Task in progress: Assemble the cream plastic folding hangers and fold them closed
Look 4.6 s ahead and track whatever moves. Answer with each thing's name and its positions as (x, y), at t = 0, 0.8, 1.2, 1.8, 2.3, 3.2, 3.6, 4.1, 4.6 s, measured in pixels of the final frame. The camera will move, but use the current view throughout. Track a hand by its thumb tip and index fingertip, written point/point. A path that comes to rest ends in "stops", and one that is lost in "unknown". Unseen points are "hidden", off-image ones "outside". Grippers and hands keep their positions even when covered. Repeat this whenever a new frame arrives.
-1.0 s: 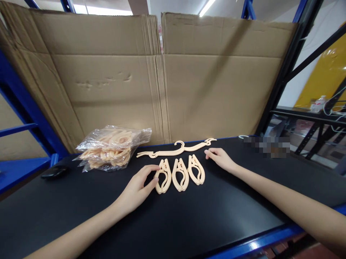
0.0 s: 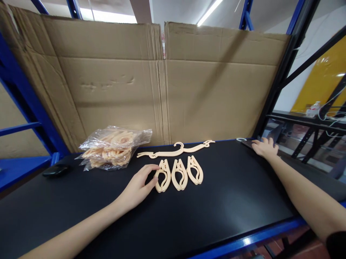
cream folding hanger: (182, 149) (182, 150) (185, 149) (198, 134) (181, 152) (175, 152) (170, 151) (171, 150) (174, 157)
left hand: (158, 176)/(162, 169) (157, 176)/(161, 170) (155, 175)/(160, 168) (152, 171)/(151, 160) (158, 178)/(153, 154) (152, 168)/(154, 162) (151, 167)/(153, 161) (151, 166)/(152, 160) (150, 165)/(146, 156)
right hand: (255, 144)/(252, 142) (198, 151)/(194, 150) (200, 152)/(200, 154) (209, 145)/(207, 144) (199, 159)/(196, 160) (203, 154)/(202, 153) (203, 152)/(201, 147) (197, 162)/(195, 152) (205, 149)/(201, 146)

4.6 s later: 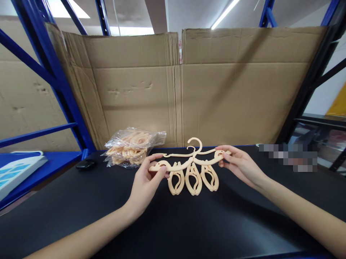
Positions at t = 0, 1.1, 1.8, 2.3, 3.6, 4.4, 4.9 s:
cream folding hanger: (176, 181) (176, 181) (176, 181) (176, 181) (174, 169) stops
cream folding hanger: (193, 180) (193, 180) (193, 180) (193, 180) (189, 171) stops
cream folding hanger: (210, 178) (210, 178) (210, 178) (210, 178) (204, 169) stops
cream folding hanger: (192, 159) (194, 193) (193, 197) (222, 166) (218, 168) stops
left hand: (167, 165)/(163, 156) (184, 187)/(183, 169) (187, 189)/(186, 176) (181, 186)/(184, 173) (189, 210)/(194, 182) (187, 212)/(197, 189) (187, 210)/(201, 197)
right hand: (223, 153)/(217, 150) (202, 197)/(195, 190) (203, 194)/(199, 193) (219, 162)/(223, 161) (203, 198)/(199, 172) (201, 213)/(190, 192) (202, 217)/(190, 203)

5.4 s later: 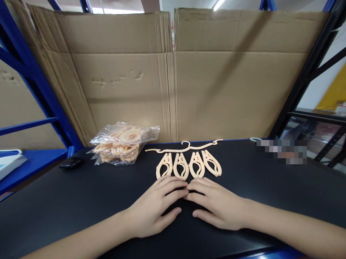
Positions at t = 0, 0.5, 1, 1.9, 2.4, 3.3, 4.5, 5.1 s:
cream folding hanger: (189, 147) (189, 147) (189, 147) (189, 147) (189, 147) (191, 147) (202, 130) (188, 146)
left hand: (178, 209)/(193, 195) (178, 209)/(193, 196) (178, 209)/(193, 196) (178, 209)/(192, 197) (177, 207)/(190, 200) (178, 206)/(190, 202) (159, 165)/(152, 151) (162, 167)/(148, 146)
right hand: (195, 217)/(184, 202) (194, 215)/(184, 201) (194, 216)/(185, 203) (195, 214)/(186, 204) (213, 144)/(206, 142) (212, 148)/(210, 149) (226, 146)/(224, 143) (221, 158)/(214, 156)

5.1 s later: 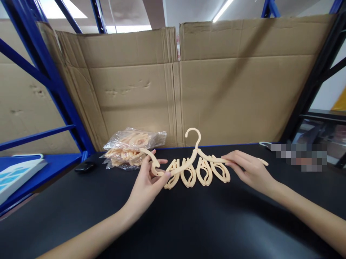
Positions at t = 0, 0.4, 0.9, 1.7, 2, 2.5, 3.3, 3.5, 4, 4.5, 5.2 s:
cream folding hanger: (196, 151) (190, 155) (193, 156) (198, 163) (201, 195) (195, 200) (197, 203) (208, 179) (236, 167) stops
left hand: (171, 172)/(157, 151) (174, 178)/(177, 165) (177, 178)/(178, 167) (176, 174)/(172, 164) (182, 181)/(178, 171) (188, 190)/(182, 184) (190, 195)/(190, 188) (187, 193)/(186, 174) (180, 186)/(182, 175) (180, 192)/(188, 184) (190, 207)/(192, 180)
right hand: (229, 163)/(222, 161) (224, 169)/(215, 163) (230, 160)/(224, 157) (230, 157)/(225, 151) (222, 168)/(226, 166) (211, 205)/(196, 197) (215, 222)/(193, 211) (217, 183)/(204, 177) (230, 164)/(238, 169) (233, 167)/(235, 167) (211, 202)/(202, 175)

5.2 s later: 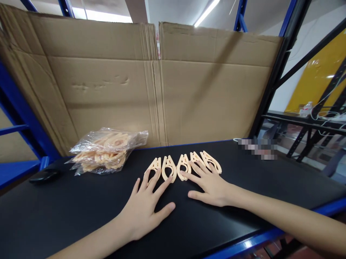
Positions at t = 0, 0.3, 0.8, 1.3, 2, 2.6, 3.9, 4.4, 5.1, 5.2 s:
cream folding hanger: (154, 170) (151, 160) stops
cream folding hanger: (169, 169) (164, 158) (161, 156) stops
cream folding hanger: (184, 167) (178, 158) (174, 154) stops
cream folding hanger: (197, 163) (189, 155) (186, 151) (186, 154) stops
cream folding hanger: (211, 163) (202, 155) (198, 153) (196, 151) (196, 151) (196, 150) (227, 210) (197, 189) (194, 182) (196, 182)
clear plastic bag: (112, 139) (112, 139) (112, 139) (109, 144) (187, 199) (188, 199) (189, 201) (187, 199) (188, 199) (191, 199)
left hand: (169, 205)/(172, 179) (170, 181)/(167, 164) (161, 176)/(165, 163) (123, 155)/(136, 150) (160, 225)/(169, 213) (175, 221)/(184, 199) (173, 230)/(194, 213) (175, 232)/(199, 213) (176, 235)/(199, 216) (176, 234)/(199, 218)
right hand: (188, 198)/(182, 173) (179, 178)/(175, 163) (175, 168)/(173, 153) (184, 164)/(181, 161) (186, 169)/(179, 162) (197, 150)/(189, 145) (280, 244)/(270, 240) (208, 221)/(198, 214) (207, 200)/(206, 201) (207, 173)/(200, 172)

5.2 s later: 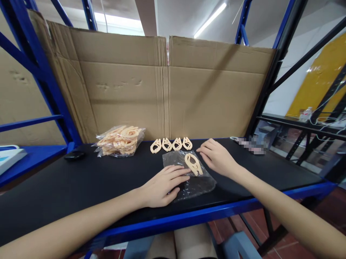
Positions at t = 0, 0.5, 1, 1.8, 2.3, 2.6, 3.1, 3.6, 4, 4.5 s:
cream folding hanger: (187, 144) (187, 144) (195, 144) (200, 147) (205, 150) (206, 149) (215, 165) (191, 181) (173, 165) (171, 165)
left hand: (177, 190)/(193, 181) (176, 190)/(192, 182) (177, 188)/(192, 181) (177, 190)/(192, 181) (177, 193)/(192, 183) (177, 193)/(192, 183) (177, 193)/(192, 183) (177, 193)/(195, 176) (175, 193)/(192, 174) (175, 190)/(188, 183)
right hand: (202, 153)/(197, 154) (197, 144)/(184, 139) (201, 144)/(191, 140) (212, 150)/(205, 149) (215, 150)/(210, 147) (216, 147)/(214, 147) (239, 175)/(233, 167) (199, 201)/(189, 191) (183, 188)/(177, 184) (193, 183)/(188, 186)

